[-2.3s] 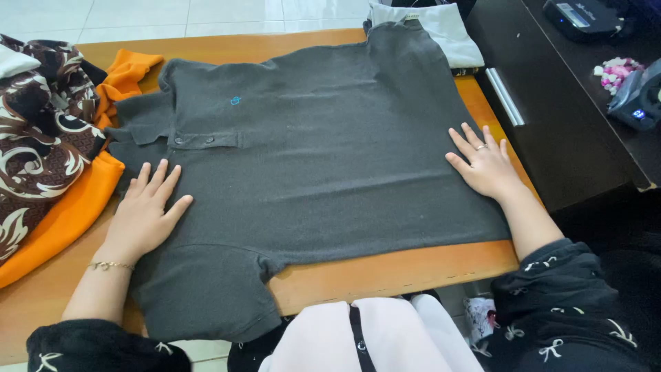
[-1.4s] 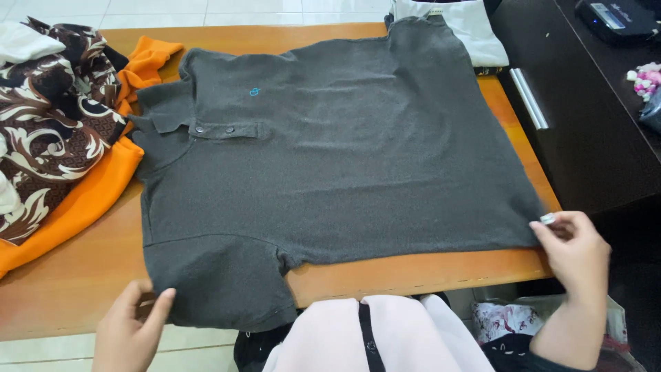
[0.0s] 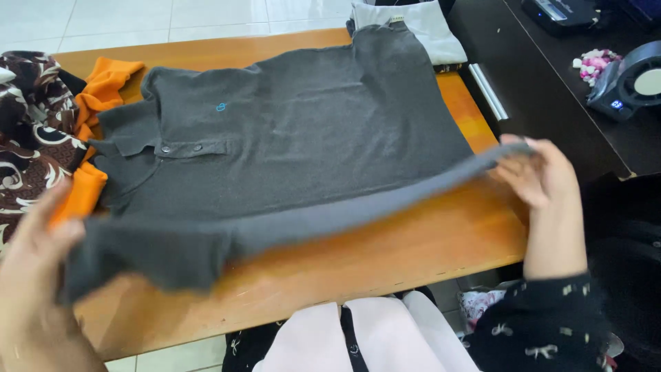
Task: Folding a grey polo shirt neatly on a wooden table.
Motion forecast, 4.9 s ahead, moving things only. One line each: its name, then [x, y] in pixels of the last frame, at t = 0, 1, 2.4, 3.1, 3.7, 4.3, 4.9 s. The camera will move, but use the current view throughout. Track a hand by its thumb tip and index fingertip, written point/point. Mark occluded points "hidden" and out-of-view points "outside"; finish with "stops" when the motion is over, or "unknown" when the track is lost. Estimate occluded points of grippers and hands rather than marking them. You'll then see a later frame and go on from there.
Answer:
dark grey polo shirt: [299, 143] [303, 135] [303, 136] [305, 141] [306, 141] [306, 141] [311, 150]
left hand: [85, 228]/[65, 182] [134, 157]/[117, 128] [106, 170]/[99, 203] [136, 204]/[116, 222] [273, 169]/[269, 137] [299, 204]/[305, 174] [204, 235]/[202, 200]
right hand: [530, 142]/[506, 140] [469, 121]/[470, 126] [476, 124]/[482, 121] [476, 141]/[482, 126] [356, 164]/[362, 127] [379, 174]/[376, 145] [428, 166]/[441, 137]

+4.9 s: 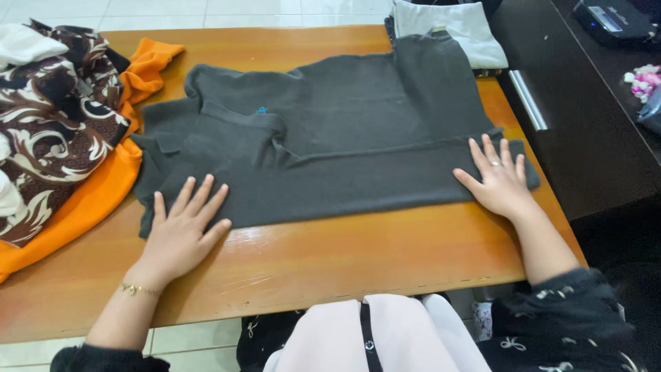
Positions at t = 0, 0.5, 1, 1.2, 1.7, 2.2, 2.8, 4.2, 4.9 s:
dark grey polo shirt: [339, 148] [347, 186] [347, 177] [348, 179] [343, 186] [340, 181] [342, 187] [342, 209] [341, 209]
left hand: [227, 225]/[227, 190] [234, 277]/[231, 236] [223, 153]/[229, 130] [221, 152]/[222, 139] [209, 159]/[215, 151] [202, 257]/[212, 236] [273, 249]/[262, 209] [277, 295]/[281, 246] [249, 189]/[241, 159]
right hand: [456, 172]/[471, 143] [487, 201]/[497, 172] [300, 166]/[296, 145] [287, 158]/[287, 147] [291, 162]/[286, 156] [307, 221]/[300, 216] [278, 250]/[262, 211] [483, 256]/[498, 218] [453, 150]/[465, 130]

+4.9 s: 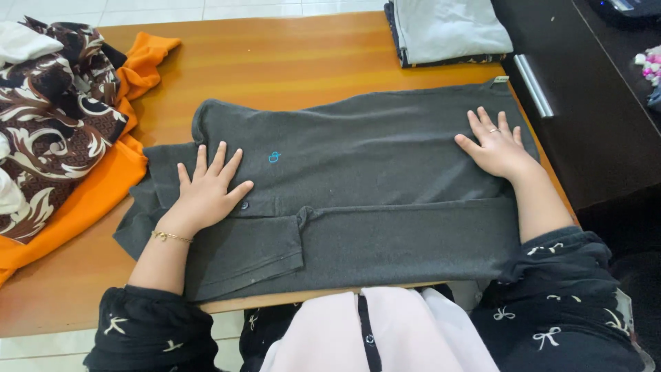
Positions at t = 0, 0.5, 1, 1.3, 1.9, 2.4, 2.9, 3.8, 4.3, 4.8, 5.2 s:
left hand: [250, 184]/[241, 154] [227, 92]/[210, 87] [192, 90]/[180, 87] [186, 183]/[180, 175] [233, 137]/[211, 151] [183, 145]/[171, 156] [216, 180]/[201, 185] [231, 169]/[229, 144] [233, 163]/[228, 140] [240, 254]/[210, 241] [215, 193]/[200, 174]
right hand: [458, 137]/[470, 116] [468, 90]/[453, 72] [481, 94]/[479, 82] [522, 173]/[510, 164] [512, 195]/[497, 184] [514, 193]/[500, 183] [515, 193]/[502, 183] [464, 166]/[465, 138] [464, 151]/[470, 123] [315, 157]/[309, 158] [294, 155]/[298, 136]

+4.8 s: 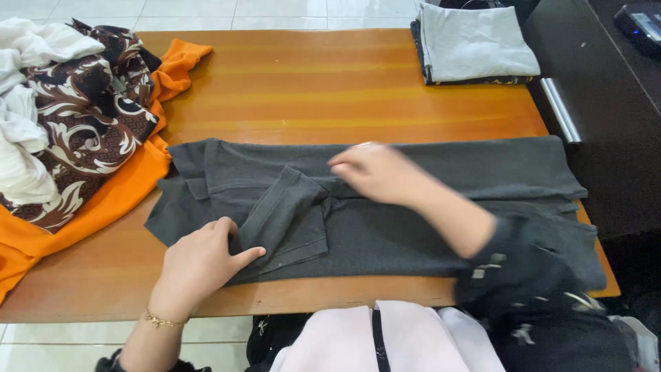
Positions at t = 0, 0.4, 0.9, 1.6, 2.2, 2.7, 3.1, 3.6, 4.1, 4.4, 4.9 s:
dark grey polo shirt: [370, 209] [373, 208] [372, 206] [382, 168] [374, 147] [359, 141] [338, 151] stops
left hand: [259, 256]/[231, 241] [239, 195]/[226, 176] [236, 184]/[227, 141] [278, 144]/[283, 122] [325, 138]/[323, 110] [378, 196]/[382, 160] [337, 209]/[345, 172] [360, 210]/[351, 172] stops
right hand: [337, 166]/[331, 167] [316, 162]/[321, 144] [333, 178]/[329, 143] [487, 217]/[490, 178] [442, 249]/[448, 206] [444, 258]/[430, 231] [416, 265]/[399, 238] [347, 168]/[341, 145] [356, 154]/[365, 118] [356, 157]/[369, 127] [358, 157]/[369, 127]

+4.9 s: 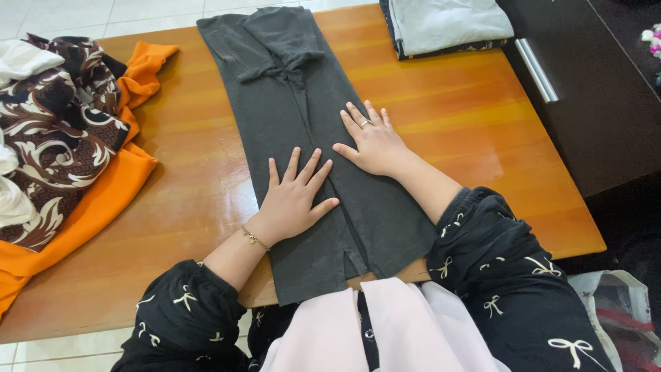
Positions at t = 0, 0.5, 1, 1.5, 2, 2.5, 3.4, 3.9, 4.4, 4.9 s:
right hand: [334, 146]/[343, 115] [334, 147]/[342, 115] [334, 147]/[342, 114] [334, 147]/[342, 115] [333, 147]/[342, 116] [334, 147]/[342, 114] [333, 147]/[341, 115] [333, 147]/[338, 112] [332, 153]/[320, 129] [331, 154]/[320, 134]

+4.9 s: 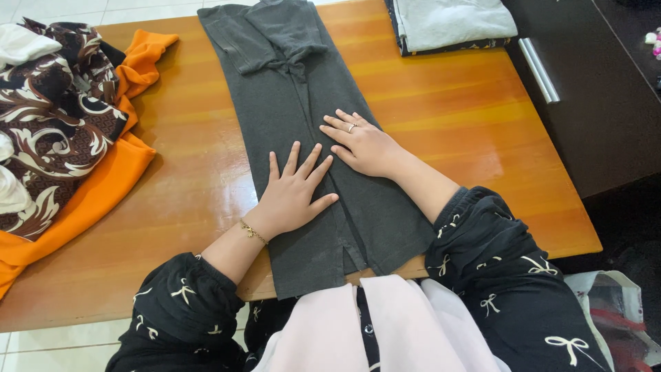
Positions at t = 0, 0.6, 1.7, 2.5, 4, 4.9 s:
right hand: [334, 149]/[323, 129] [334, 149]/[322, 130] [325, 162]/[320, 126] [324, 172]/[316, 133] [323, 180]/[309, 143] [323, 180]/[308, 144]

